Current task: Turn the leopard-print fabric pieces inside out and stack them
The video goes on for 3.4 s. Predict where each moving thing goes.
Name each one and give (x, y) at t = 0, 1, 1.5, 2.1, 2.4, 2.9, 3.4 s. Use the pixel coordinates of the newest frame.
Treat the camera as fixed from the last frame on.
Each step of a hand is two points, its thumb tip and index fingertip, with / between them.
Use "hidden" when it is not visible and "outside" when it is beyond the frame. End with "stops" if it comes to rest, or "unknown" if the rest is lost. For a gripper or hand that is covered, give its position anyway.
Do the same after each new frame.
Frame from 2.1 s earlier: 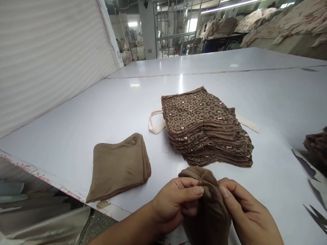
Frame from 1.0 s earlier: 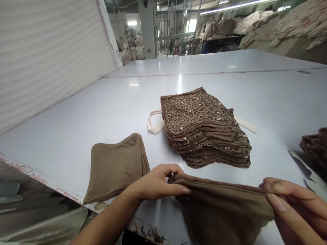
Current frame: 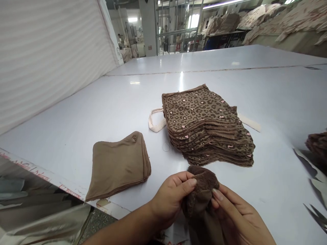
brown-lined fabric piece: (202, 203) (203, 196) (201, 211) (199, 214) (208, 204) (232, 200) (222, 207)
left hand: (199, 181)/(200, 185) (205, 197)/(203, 182) (208, 197)/(201, 197) (207, 199)/(208, 191) (207, 200)/(205, 184) (191, 166)/(197, 168) (217, 194)/(220, 189)
right hand: (212, 193)/(207, 190) (212, 189)/(206, 194) (209, 197)/(204, 195) (206, 195)/(213, 204) (213, 191)/(204, 177) (274, 188)/(260, 171) (225, 196)/(215, 179)

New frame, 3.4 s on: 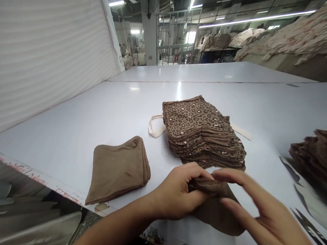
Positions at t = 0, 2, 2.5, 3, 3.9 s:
brown-lined fabric piece: (217, 204) (251, 216) (220, 200) (228, 205) (196, 219)
left hand: (213, 193)/(215, 188) (202, 166)/(207, 174) (215, 203)/(212, 190) (197, 186)/(194, 189) (202, 181)/(200, 197)

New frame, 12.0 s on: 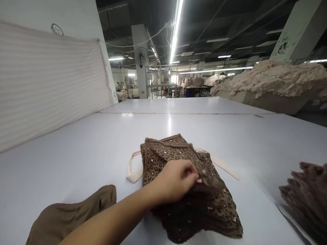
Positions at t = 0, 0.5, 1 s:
leopard-print fabric piece: (189, 162) outside outside
left hand: (197, 176)/(197, 181) outside outside

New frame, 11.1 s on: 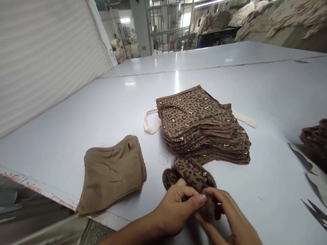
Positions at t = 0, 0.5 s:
leopard-print fabric piece: (193, 180) (234, 221)
left hand: (206, 192)/(205, 209) (218, 217)/(201, 232)

